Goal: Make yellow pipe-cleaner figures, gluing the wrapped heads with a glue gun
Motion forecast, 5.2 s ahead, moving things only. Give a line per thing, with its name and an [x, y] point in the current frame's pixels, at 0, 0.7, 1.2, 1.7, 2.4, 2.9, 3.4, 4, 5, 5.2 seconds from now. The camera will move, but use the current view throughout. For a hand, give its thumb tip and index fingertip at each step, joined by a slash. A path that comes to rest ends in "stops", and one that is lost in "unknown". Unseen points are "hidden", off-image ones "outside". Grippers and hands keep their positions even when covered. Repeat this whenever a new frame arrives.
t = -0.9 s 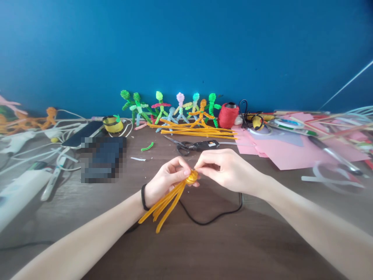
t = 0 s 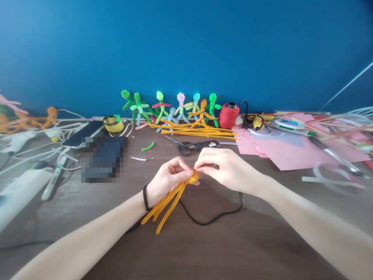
black glue gun: [207, 145] [207, 145] [212, 148] [215, 140] [216, 154] stops
left hand: [196, 174]/[188, 173] [195, 173]/[188, 173] [191, 168]/[184, 170] [190, 167]/[184, 170] [191, 170]/[185, 170] [192, 170]/[186, 169] [193, 170]/[186, 170] [193, 171]/[186, 170] [191, 169]/[185, 169] [189, 167]/[183, 168]
right hand: [200, 168]/[198, 174] [195, 175]/[199, 174] [214, 148]/[227, 155] [215, 145]/[216, 150] [226, 162]/[223, 169] [223, 165]/[225, 169] [221, 167]/[224, 169] [220, 166]/[226, 171] [221, 166]/[224, 173] [221, 161]/[218, 167]

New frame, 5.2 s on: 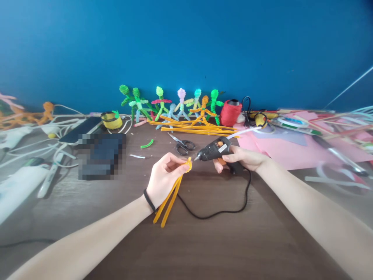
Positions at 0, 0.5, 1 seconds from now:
black glue gun: [218, 150] [219, 141] [221, 142]
right hand: [223, 160]/[220, 166] [218, 135]/[216, 144] [222, 136]/[228, 150]

